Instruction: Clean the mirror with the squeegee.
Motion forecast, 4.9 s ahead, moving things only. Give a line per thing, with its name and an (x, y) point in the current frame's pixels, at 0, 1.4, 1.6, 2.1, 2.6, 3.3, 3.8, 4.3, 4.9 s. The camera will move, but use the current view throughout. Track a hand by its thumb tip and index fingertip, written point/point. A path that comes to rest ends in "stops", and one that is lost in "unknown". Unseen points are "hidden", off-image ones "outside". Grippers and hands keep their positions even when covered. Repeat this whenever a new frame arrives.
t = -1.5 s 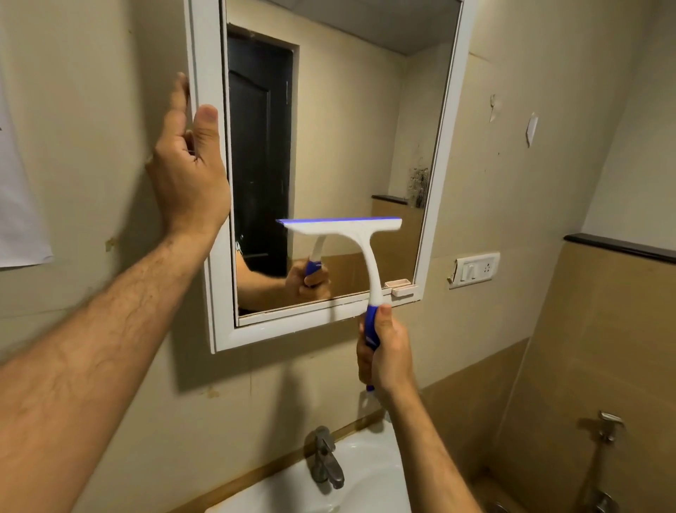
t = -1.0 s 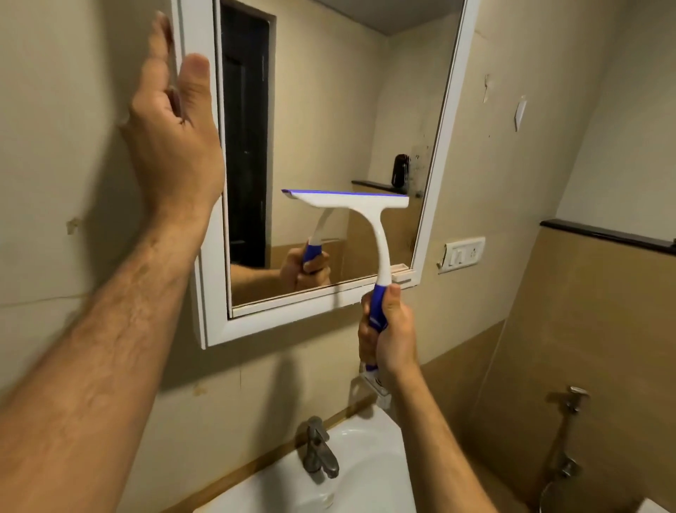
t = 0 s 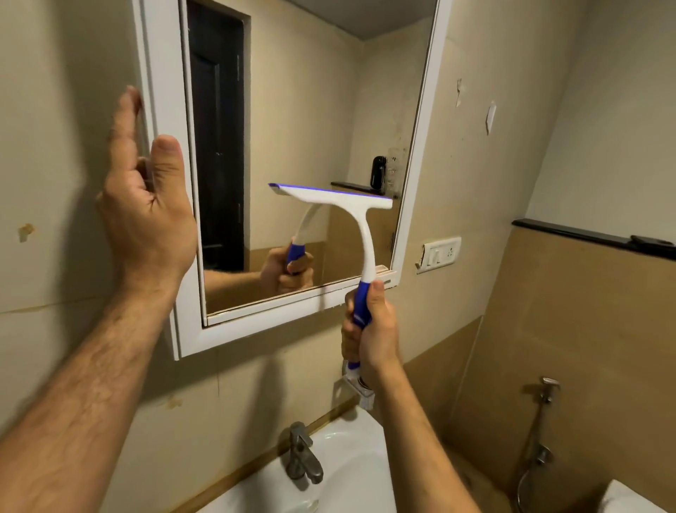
white squeegee with blue grip: (368, 243) (316, 274) (310, 302) (314, 303) (314, 308) (311, 343) (311, 345) (331, 330) (370, 293)
left hand: (164, 137)/(133, 97) (135, 140)/(124, 101) (132, 141)/(123, 102) (132, 141)/(123, 102) (129, 143)/(119, 104) (139, 192)/(127, 147) (143, 192)/(131, 145) (162, 190)/(136, 147) (168, 192)/(140, 148)
right hand: (375, 279)/(346, 311) (324, 311)/(302, 345) (318, 338)/(296, 371) (322, 340)/(298, 374) (321, 347)/(299, 381) (319, 381)/(309, 416) (321, 380)/(307, 418) (342, 362)/(327, 399) (379, 322)/(356, 351)

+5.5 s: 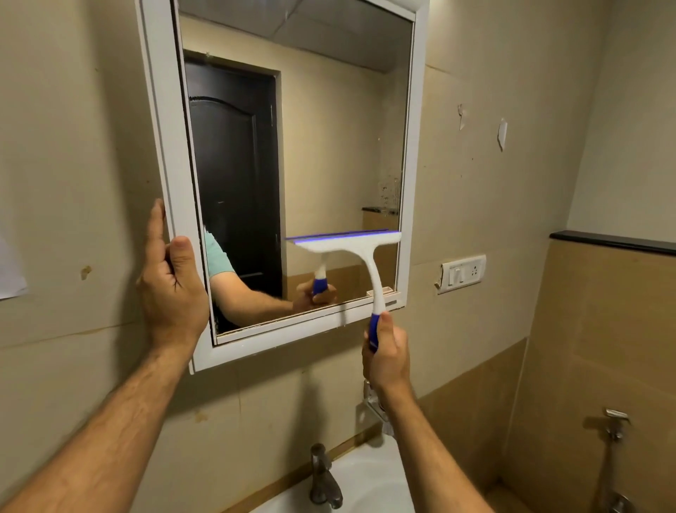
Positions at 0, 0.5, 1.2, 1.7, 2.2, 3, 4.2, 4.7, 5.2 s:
white squeegee with blue grip: (375, 280) (379, 285) (380, 228) (380, 201) (385, 123) (389, 117) (391, 175) (387, 201) (384, 198)
left hand: (177, 238)/(158, 206) (176, 237)/(156, 203) (174, 234)/(154, 200) (163, 158)/(142, 120) (166, 160)/(139, 122) (170, 161)/(139, 120) (171, 158)/(137, 117) (167, 160)/(137, 118) (168, 162)/(140, 122)
right hand: (380, 308)/(364, 337) (384, 309)/(367, 339) (387, 258)/(370, 287) (386, 227)/(366, 257) (393, 154)/(366, 180) (395, 149)/(373, 174) (402, 206)/(380, 228) (396, 233)/(374, 250) (392, 231)/(370, 247)

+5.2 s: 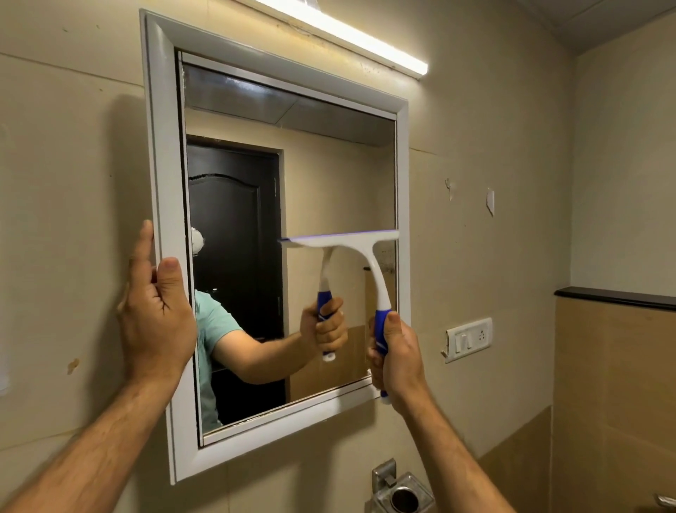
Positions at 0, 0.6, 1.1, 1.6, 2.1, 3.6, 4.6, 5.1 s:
white squeegee with blue grip: (378, 277) (378, 281) (382, 290) (381, 312) (381, 319) (388, 320) (381, 372) (376, 387)
left hand: (164, 259)/(141, 224) (164, 259)/(140, 224) (164, 260)/(139, 224) (166, 261)/(144, 227) (168, 263)/(144, 230) (167, 329)/(143, 296) stops
right hand: (388, 311)/(366, 327) (389, 314)/(370, 332) (395, 323)/(375, 344) (394, 346)/(376, 368) (392, 353)/(373, 374) (398, 352)/(378, 374) (387, 414)/(366, 437) (380, 430)/(369, 453)

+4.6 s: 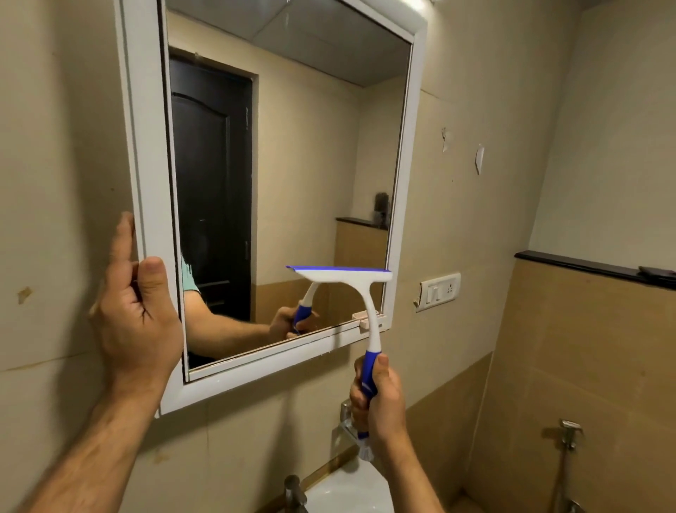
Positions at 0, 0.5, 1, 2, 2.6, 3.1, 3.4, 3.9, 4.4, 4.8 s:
white squeegee with blue grip: (372, 315) (368, 329) (365, 329) (370, 331) (362, 341) (363, 338) (360, 345) (339, 354) (312, 369) (289, 380)
left hand: (146, 258)/(121, 219) (145, 260)/(120, 219) (143, 284)/(119, 245) (144, 286)/(120, 248) (143, 286)/(121, 250) (141, 284)/(118, 248) (137, 288)/(121, 249) (141, 293)/(135, 255) (124, 289)/(122, 250) (124, 290)/(123, 247)
right hand: (378, 354)/(353, 375) (373, 368)/(354, 388) (365, 365)/(348, 386) (379, 364)/(355, 392) (365, 377)/(348, 402) (367, 376)/(347, 398) (365, 377)/(346, 402) (344, 389)/(324, 413) (320, 409)/(300, 435) (299, 421)/(284, 452)

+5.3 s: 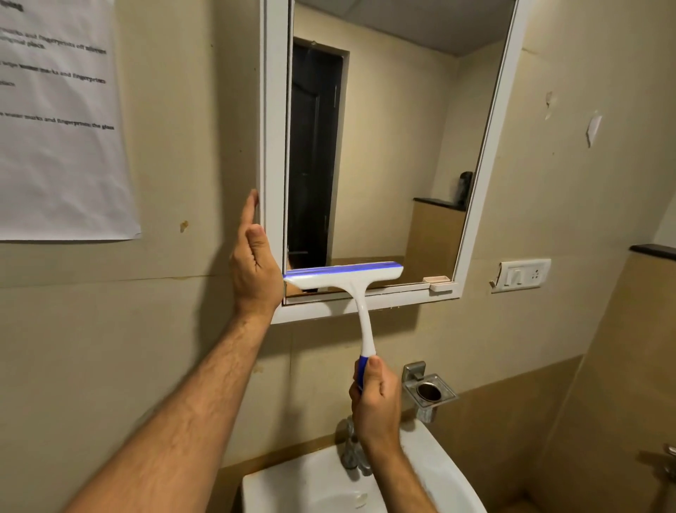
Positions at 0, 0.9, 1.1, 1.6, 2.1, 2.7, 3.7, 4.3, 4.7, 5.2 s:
white squeegee with blue grip: (364, 319) (373, 294) (366, 307) (372, 309) (371, 334) (398, 331) (420, 276) (464, 158) (467, 161) (456, 213)
left hand: (250, 224)/(248, 196) (251, 226)/(249, 198) (250, 227)/(249, 199) (250, 226)/(251, 202) (251, 226)/(251, 201) (253, 225)/(253, 197) (258, 120)/(252, 87) (258, 125)/(249, 89) (257, 125)/(250, 90) (268, 154)/(250, 111)
right hand: (372, 356)/(356, 379) (378, 331)/(361, 354) (372, 343)/(357, 369) (378, 343)/(362, 370) (380, 369)/(369, 395) (407, 360)/(397, 384) (426, 307)/(407, 324) (468, 189)/(441, 213) (472, 193)/(447, 216) (459, 244)/(434, 262)

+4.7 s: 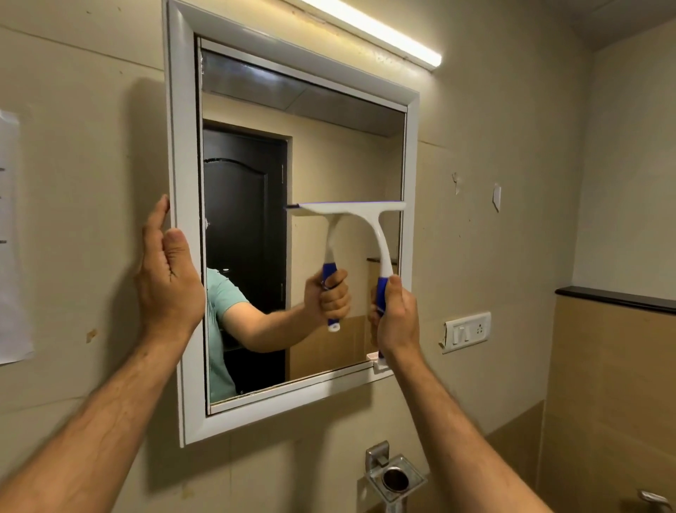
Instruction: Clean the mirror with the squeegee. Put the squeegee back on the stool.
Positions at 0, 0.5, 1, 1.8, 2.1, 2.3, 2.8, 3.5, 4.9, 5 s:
white squeegee with blue grip: (382, 245) (382, 292) (373, 353) (376, 354) (361, 389) (315, 308) (296, 388) (263, 490) outside outside
left hand: (167, 232)/(160, 198) (180, 257)/(160, 218) (179, 291)/(161, 254) (176, 338)/(163, 301) (178, 343)/(166, 307) (177, 347)/(167, 311) (178, 350)/(166, 313) (124, 509)/(118, 452) unknown
right hand: (391, 274)/(373, 297) (389, 322)/(369, 342) (380, 387)/(361, 405) (384, 389)/(367, 411) (370, 423)/(356, 452) (327, 344)/(306, 371) (303, 435)/(288, 460) outside outside outside

